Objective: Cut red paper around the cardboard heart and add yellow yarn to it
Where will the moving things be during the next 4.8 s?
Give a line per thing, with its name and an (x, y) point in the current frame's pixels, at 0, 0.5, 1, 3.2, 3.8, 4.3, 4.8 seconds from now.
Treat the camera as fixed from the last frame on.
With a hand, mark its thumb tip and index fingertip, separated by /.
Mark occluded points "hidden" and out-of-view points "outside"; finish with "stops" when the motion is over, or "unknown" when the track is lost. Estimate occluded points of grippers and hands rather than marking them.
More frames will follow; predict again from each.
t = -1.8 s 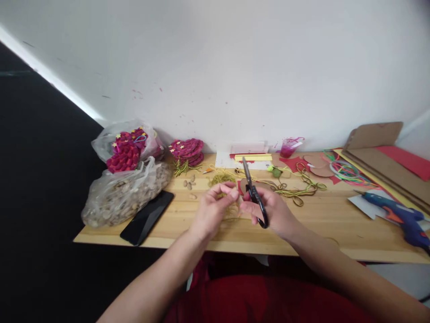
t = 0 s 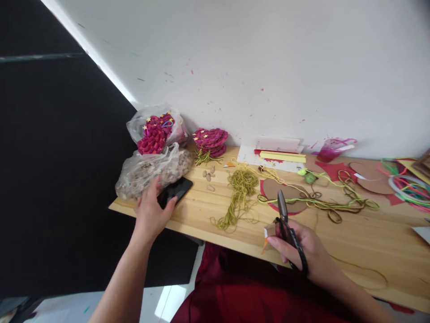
black-handled scissors: (286, 227) (286, 227) (287, 226) hidden (303, 175) (323, 165) (315, 168)
small cardboard piece: (270, 231) (270, 231) (270, 230) hidden (293, 186) (297, 179) (291, 179)
left hand: (172, 196)/(158, 177) (151, 206)/(149, 188) (193, 197)/(191, 177) (294, 164)/(304, 165) (302, 174)/(293, 171) (297, 181)/(289, 177) (297, 178)/(286, 180)

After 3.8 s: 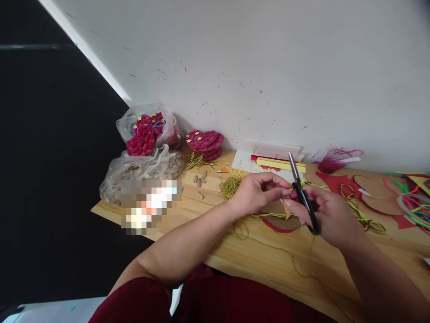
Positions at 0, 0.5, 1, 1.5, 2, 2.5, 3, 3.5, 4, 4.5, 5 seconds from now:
black-handled scissors: (300, 191) (324, 180) (314, 184) (317, 184) (325, 184) (328, 184) (314, 185) (326, 186) (328, 187) (325, 186) (298, 206)
small cardboard piece: (288, 203) (293, 194) (286, 194) (285, 192) (289, 192) (292, 194) (283, 202) (288, 209) (287, 207) (284, 199) (264, 188)
left hand: (298, 191)/(288, 185) (293, 197)/(284, 191) (293, 194)/(281, 194) (291, 189)/(281, 192) (292, 201)/(287, 191) (295, 204)/(286, 186) (290, 199)/(283, 198) (295, 204)/(293, 204) (298, 202)/(287, 202) (296, 194)/(283, 192) (276, 182)/(264, 181)
right hand: (281, 201)/(291, 198) (293, 184)/(299, 188) (291, 186)/(295, 193) (292, 189)/(293, 190) (297, 186)/(296, 191) (302, 185)/(304, 195) (290, 190)/(294, 195) (294, 196)/(291, 192) (291, 199)/(292, 194) (293, 195)/(294, 193) (284, 214)/(293, 218)

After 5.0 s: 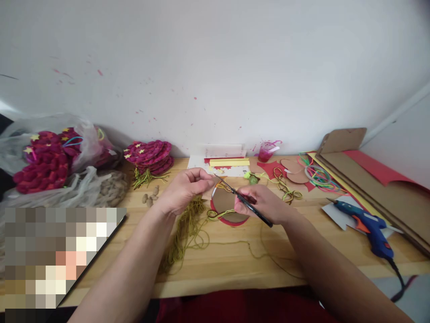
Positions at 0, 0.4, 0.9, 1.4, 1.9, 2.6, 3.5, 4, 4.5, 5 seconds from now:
black-handled scissors: (243, 198) (242, 199) (240, 200) (226, 207) (159, 248) (166, 218) (231, 190) (233, 186) (228, 184) (216, 205)
small cardboard piece: (210, 191) (209, 193) (208, 194) (191, 201) (126, 246) (151, 235) (213, 205) (212, 191) (208, 182) (196, 179)
left hand: (218, 182)/(210, 184) (217, 188)/(208, 186) (216, 190)/(209, 188) (201, 195)/(192, 194) (135, 233)/(133, 235) (149, 228)/(152, 225) (216, 198)/(206, 197) (213, 189)/(209, 188) (210, 185)/(206, 185) (194, 176)/(189, 180)
right hand: (232, 210)/(242, 210) (232, 212)/(243, 212) (231, 212)/(246, 210) (216, 218)/(240, 214) (150, 264)/(191, 246) (153, 237)/(172, 225) (211, 198)/(217, 202) (210, 197)/(219, 194) (211, 193)/(219, 194) (206, 213)/(216, 217)

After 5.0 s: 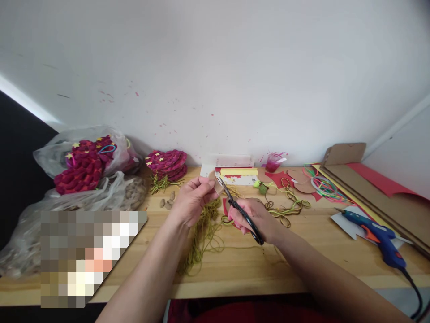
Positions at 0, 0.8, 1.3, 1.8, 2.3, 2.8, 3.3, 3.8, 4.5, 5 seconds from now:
black-handled scissors: (236, 206) (278, 213) (364, 190) (374, 187) (372, 191) stops
small cardboard piece: (216, 184) (224, 187) (223, 187) (220, 184) (212, 175) (201, 171) (208, 174) (209, 175) (213, 177) (203, 216)
left hand: (217, 181)/(209, 185) (228, 189)/(216, 188) (230, 191)/(219, 187) (228, 191)/(218, 185) (220, 182)/(209, 179) (207, 173)/(198, 175) (212, 179)/(203, 177) (213, 181)/(204, 177) (215, 181)/(207, 179) (208, 220)/(201, 216)
right hand: (226, 215)/(233, 220) (268, 221)/(284, 227) (361, 198)/(361, 199) (377, 195)/(383, 199) (303, 213)/(300, 212) (278, 227)/(277, 228) (285, 236)/(289, 236) (291, 250)/(290, 254) (293, 230)/(292, 230) (253, 254)/(255, 258)

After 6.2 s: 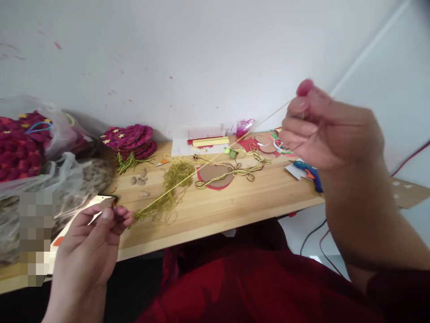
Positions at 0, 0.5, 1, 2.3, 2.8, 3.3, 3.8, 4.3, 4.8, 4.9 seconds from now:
small cardboard piece: (110, 204) (120, 209) (171, 216) (202, 209) (184, 204) (187, 193) (199, 189) (194, 190) (198, 188) (198, 189)
yellow-green yarn: (176, 186) (178, 182) (179, 179) (172, 184) (176, 176) (178, 175) (176, 179) stops
left hand: (119, 207)/(106, 210) (129, 211)/(120, 213) (165, 222)/(163, 215) (204, 204)/(202, 204) (184, 202)/(183, 203) (186, 193)/(184, 192) (198, 189)/(197, 186) (189, 184)/(194, 186) (195, 192)/(196, 185) (198, 193)/(197, 185)
right hand: (302, 95)/(306, 86) outside (246, 94)/(239, 72) (234, 149)/(235, 136) (225, 174)/(216, 163) (196, 199)/(196, 201) (202, 188)/(204, 189) (202, 185)/(206, 186) stops

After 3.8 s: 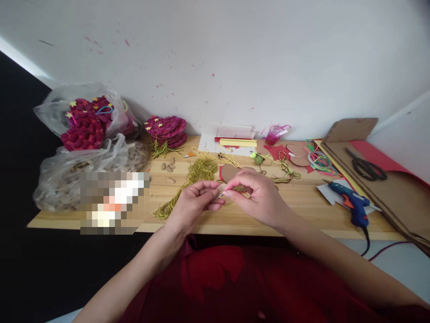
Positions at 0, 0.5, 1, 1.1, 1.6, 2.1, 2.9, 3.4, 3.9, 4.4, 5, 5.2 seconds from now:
small cardboard piece: (222, 190) (217, 190) (221, 189) (221, 190) (223, 195) (215, 196) (217, 180) (207, 181) (189, 165) (192, 173) (184, 180) (176, 175)
yellow-green yarn: (200, 173) (197, 174) (198, 174) (198, 175) (200, 172) (202, 169) (204, 177) (201, 177) (181, 192) (179, 195) (181, 192) (174, 197)
left hand: (221, 190)/(219, 186) (214, 184)/(217, 186) (219, 193)/(220, 186) (221, 194)/(221, 186) (222, 197)/(219, 189) (214, 197)/(214, 193) (201, 177)/(193, 184) (187, 172)/(183, 182) (184, 172)/(180, 171) (185, 175)/(181, 168) (171, 175)/(165, 170) (171, 173)/(166, 172)
right hand: (226, 191)/(227, 192) (225, 187)/(229, 189) (227, 186)/(231, 189) (228, 187)/(232, 189) (229, 190)/(231, 191) (227, 193)/(228, 204) (212, 181)/(217, 193) (197, 160)/(201, 178) (187, 176)/(193, 191) (190, 173)/(196, 186) (177, 160)/(184, 178) (174, 161)/(181, 180)

